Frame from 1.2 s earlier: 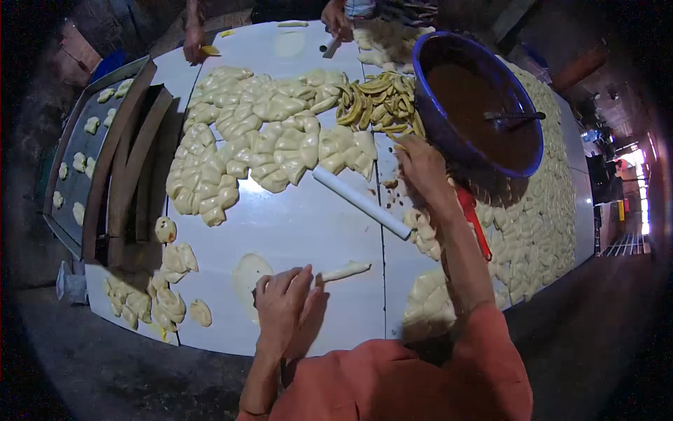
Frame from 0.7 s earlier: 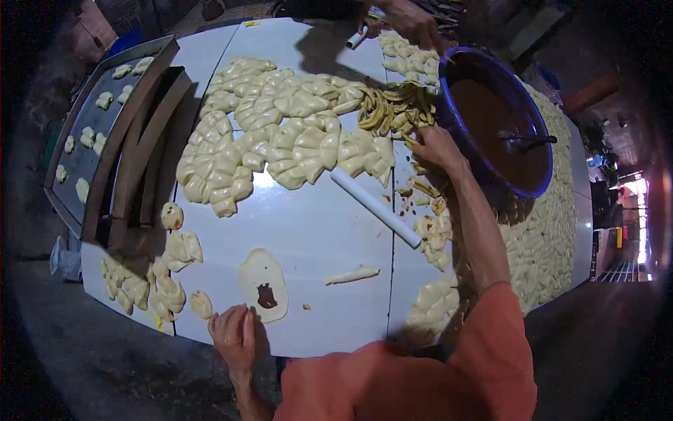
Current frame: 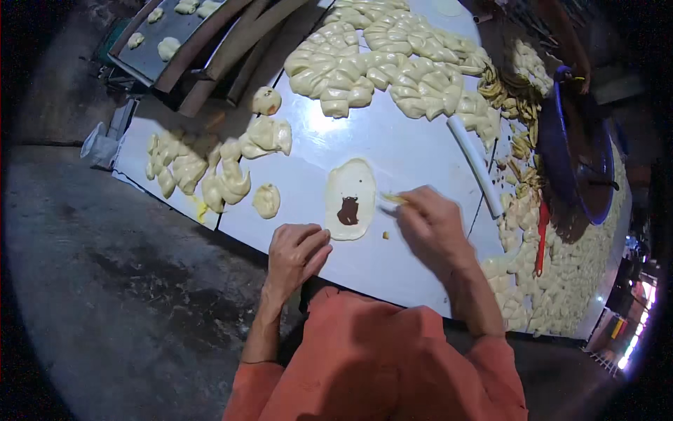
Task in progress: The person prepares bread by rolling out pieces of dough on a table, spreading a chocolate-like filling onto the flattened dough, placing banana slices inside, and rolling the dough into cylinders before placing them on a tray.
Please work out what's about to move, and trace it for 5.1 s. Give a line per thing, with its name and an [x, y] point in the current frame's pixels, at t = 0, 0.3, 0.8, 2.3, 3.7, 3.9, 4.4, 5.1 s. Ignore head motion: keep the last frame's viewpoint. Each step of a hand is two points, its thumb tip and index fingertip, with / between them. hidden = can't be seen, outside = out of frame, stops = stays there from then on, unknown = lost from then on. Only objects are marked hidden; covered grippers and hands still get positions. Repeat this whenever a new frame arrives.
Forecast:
flattened dough with chocolate filling: [350, 199] [350, 199] [352, 199] [354, 190] [354, 177] [356, 174] [359, 168] [355, 159]
banana slice: [394, 198] [352, 218] [356, 218] hidden hidden hidden hidden hidden
left hand: [327, 248]/[324, 233] [336, 245]/[336, 234] [338, 241]/[339, 233] [336, 207]/[339, 194] [344, 194]/[355, 158] [337, 190]/[343, 175] [340, 183]/[346, 165] [340, 168]/[343, 153]
right hand: [408, 209]/[405, 198] [363, 225]/[360, 216] [367, 242]/[367, 234] [369, 212]/[375, 200] [369, 196]/[373, 161] [372, 191]/[377, 180] [373, 185]/[377, 172] [371, 175]/[373, 154]

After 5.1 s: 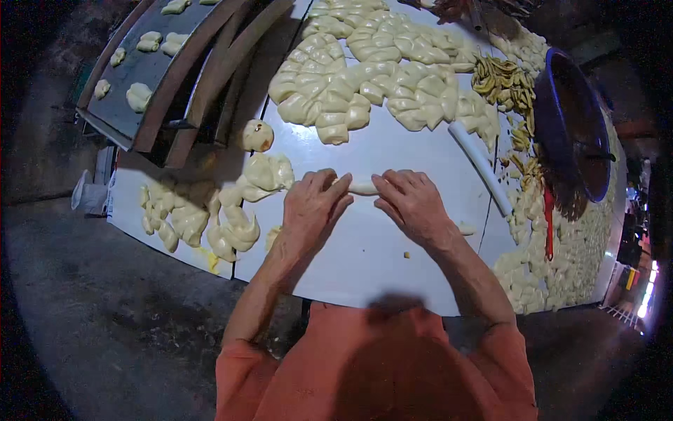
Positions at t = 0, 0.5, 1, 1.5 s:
flattened dough with chocolate filling: [363, 186] [363, 179] [451, 217] [448, 220]
left hand: [348, 196]/[348, 179] [349, 186]/[348, 176] [438, 227]/[433, 220] [429, 228]/[429, 223]
right hand: [381, 197]/[379, 176] [384, 183]/[380, 173] [464, 222]/[462, 208] [464, 233]/[463, 217]

